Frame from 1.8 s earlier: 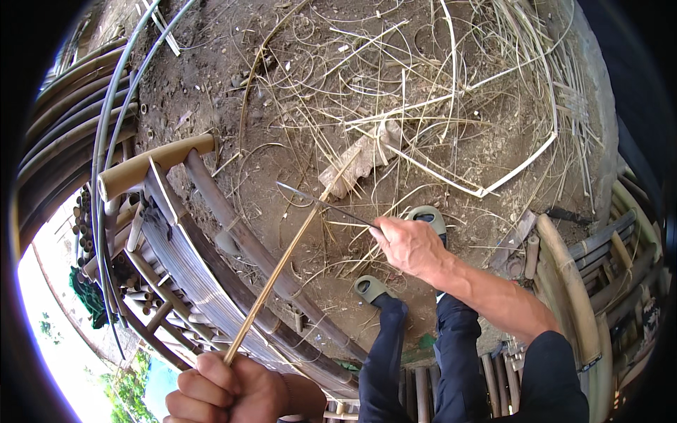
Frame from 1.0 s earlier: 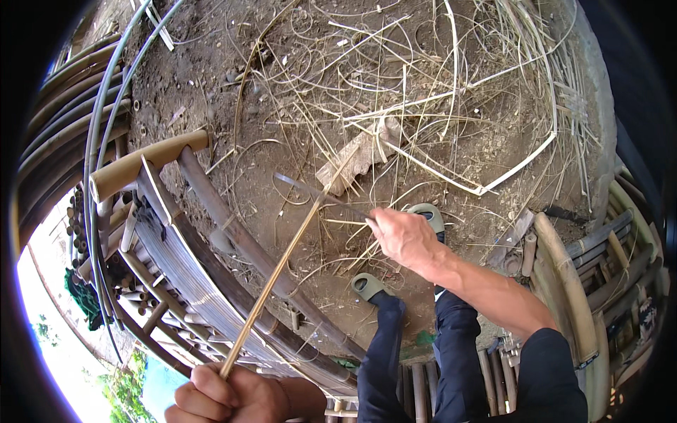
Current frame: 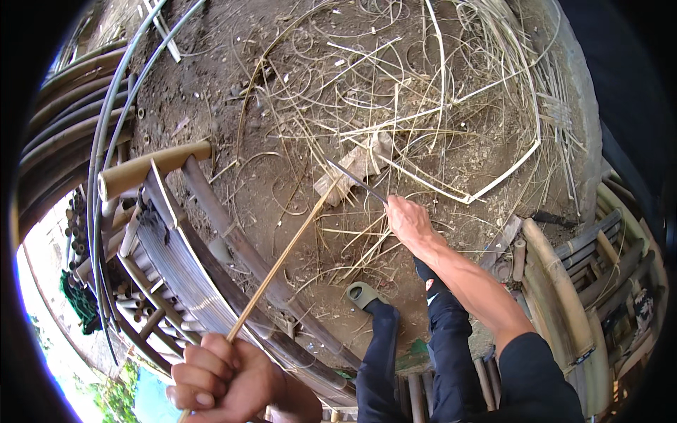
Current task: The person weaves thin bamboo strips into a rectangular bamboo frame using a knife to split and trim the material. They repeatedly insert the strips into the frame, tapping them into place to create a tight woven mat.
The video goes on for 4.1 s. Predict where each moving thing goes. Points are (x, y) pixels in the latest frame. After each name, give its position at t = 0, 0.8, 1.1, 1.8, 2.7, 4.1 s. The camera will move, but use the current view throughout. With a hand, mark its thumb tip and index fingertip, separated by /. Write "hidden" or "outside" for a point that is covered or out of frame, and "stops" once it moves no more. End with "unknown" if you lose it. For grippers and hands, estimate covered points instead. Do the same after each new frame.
machete knife with wooden handle: (372, 191) (327, 230) (316, 241) (337, 211) (339, 201) hidden
thin bamboo strip: (284, 257) (277, 268) (280, 271) (282, 262) (284, 262) hidden
left hand: outside/(213, 397) outside/(217, 400) outside/(219, 402) outside/(218, 406) outside/(219, 403) outside
right hand: (388, 203)/(392, 209) (351, 239)/(361, 239) (349, 245)/(355, 243) (353, 231)/(361, 232) (360, 212)/(364, 213) unknown

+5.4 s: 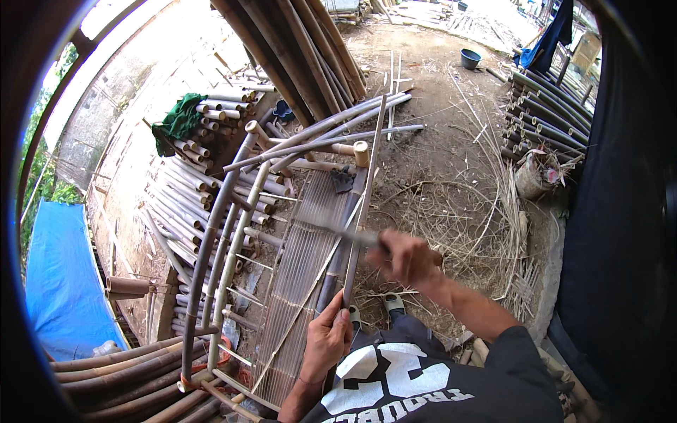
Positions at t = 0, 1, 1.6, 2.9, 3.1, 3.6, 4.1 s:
machete knife with wooden handle: (360, 238) (407, 147) (367, 230) (396, 174) (367, 266) (377, 227) (430, 156)
thin bamboo strip: (362, 222) (365, 226) (367, 230) (376, 228) (377, 228) (384, 239) (402, 238)
left hand: (348, 312)/(346, 292) (347, 313)/(358, 296) (350, 309)/(362, 291) (356, 312)/(365, 296) (360, 309)/(365, 291) (366, 316)/(371, 299) (375, 325)/(383, 314)
right hand: (370, 253)/(388, 246) (415, 169)/(426, 183) (374, 257)/(393, 247) (412, 190)/(425, 196) (384, 259)/(403, 248) (394, 231)/(413, 224) (437, 169)/(447, 174)

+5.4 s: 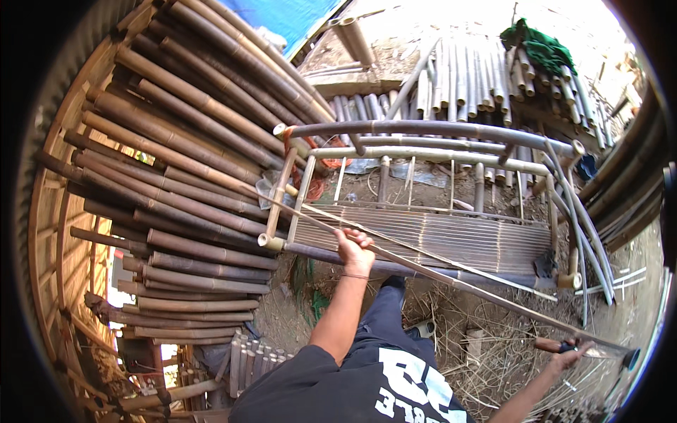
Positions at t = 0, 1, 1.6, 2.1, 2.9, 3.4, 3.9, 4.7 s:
machete knife with wooden handle: (587, 350) (583, 212) (555, 221) (540, 245) (514, 235) (514, 236) (538, 235) (476, 246)
thin bamboo strip: (423, 270) (406, 207) (441, 208) (482, 244) (476, 218) (475, 220) (461, 216) hidden
left hand: (331, 230)/(347, 231) (355, 208)/(357, 214) (354, 201)/(350, 205) (439, 226)/(425, 229) (435, 211)/(423, 215) (437, 218)/(427, 214) (437, 235)/(431, 215) (363, 218)/(357, 204)
right hand: (591, 340)/(580, 338) (570, 202)/(566, 214) (551, 213)/(547, 219) (523, 262)/(538, 254) (504, 249)/(513, 240) (505, 250)/(516, 241) (536, 235)/(540, 229) (466, 261)/(476, 246)

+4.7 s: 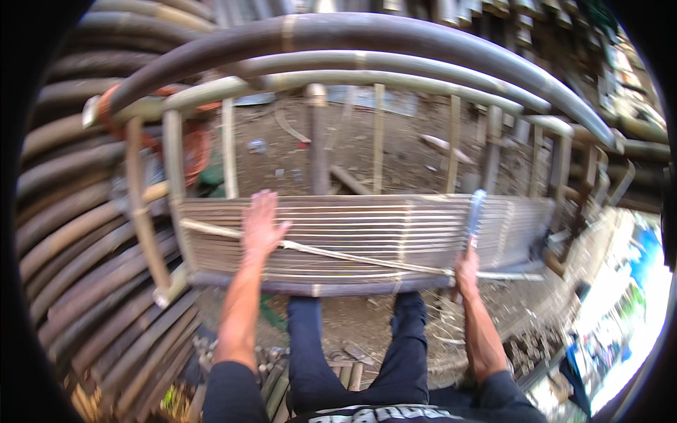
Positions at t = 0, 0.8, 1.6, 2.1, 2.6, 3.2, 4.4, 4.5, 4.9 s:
machete knife with wooden handle: (472, 235) (470, 225) (471, 228) (471, 227) (469, 228) (458, 225) (538, 221) (536, 223) (459, 323)
left hand: (290, 218)/(270, 190) (363, 196)/(356, 198) (280, 205)/(253, 190) (234, 206)/(215, 198) (310, 220)/(292, 189) (359, 230)/(361, 195) (399, 219)/(390, 193) (406, 210)/(396, 189) (501, 200)/(494, 181)
right hand: (458, 254)/(472, 235) (456, 252)/(469, 232) (459, 248)/(471, 229) (457, 246)/(471, 227) (454, 249)/(467, 230) (444, 252)/(462, 233) (533, 228)/(536, 223) (528, 232)/(534, 227) (450, 332)/(459, 327)

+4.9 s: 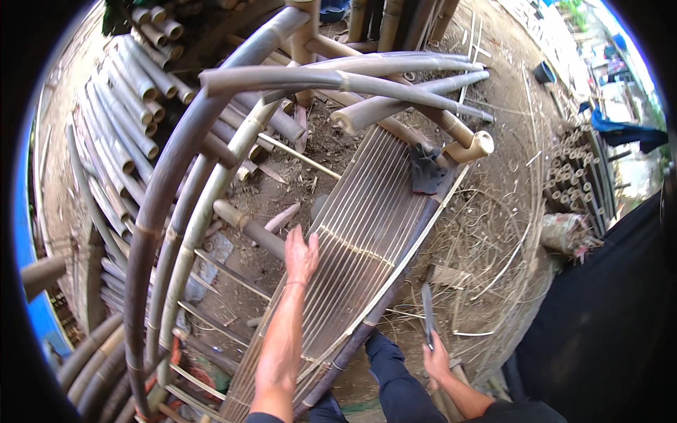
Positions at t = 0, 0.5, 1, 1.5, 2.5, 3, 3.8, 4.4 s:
machete knife with wooden handle: (429, 328) (439, 378) (430, 371) (449, 367) hidden outside hidden hidden
thin bamboo strip: (370, 305) (370, 305) (348, 316) (399, 294) hidden hidden (424, 419) (422, 404)
left hand: (313, 236)/(295, 227) (321, 229)/(306, 220) (356, 325)/(350, 321) (387, 415)/(380, 406) unknown
right hand: (425, 347)/(434, 330) (433, 387)/(441, 378) (426, 380)/(434, 371) (451, 383)/(434, 367) unknown

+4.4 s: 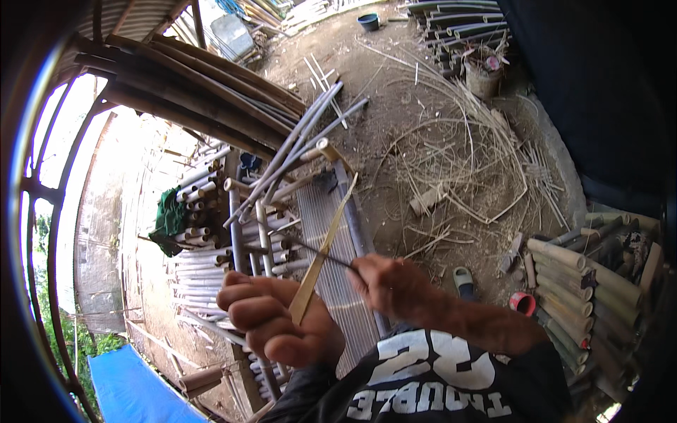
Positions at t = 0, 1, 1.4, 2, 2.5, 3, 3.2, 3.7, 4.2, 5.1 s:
machete knife with wooden handle: (336, 261) (388, 219) (496, 255) (487, 200) (449, 158) (413, 142) (425, 149) (427, 144) (422, 144) (471, 180)
thin bamboo strip: (323, 251) (292, 249) (346, 186) (423, 103) (453, 73) (451, 78) (452, 76) (453, 77) (457, 75) (434, 100)
left hand: (263, 359)/(293, 328) (221, 319)/(240, 285) unknown
right hand: (351, 278)/(360, 269) (403, 239)/(413, 251) (494, 262)/(491, 273) (492, 210)/(495, 219) (454, 163)/(458, 167) (439, 152)/(444, 155) (439, 158)/(445, 164) (437, 153)/(444, 159) (437, 153)/(443, 155) (476, 189)/(481, 198)

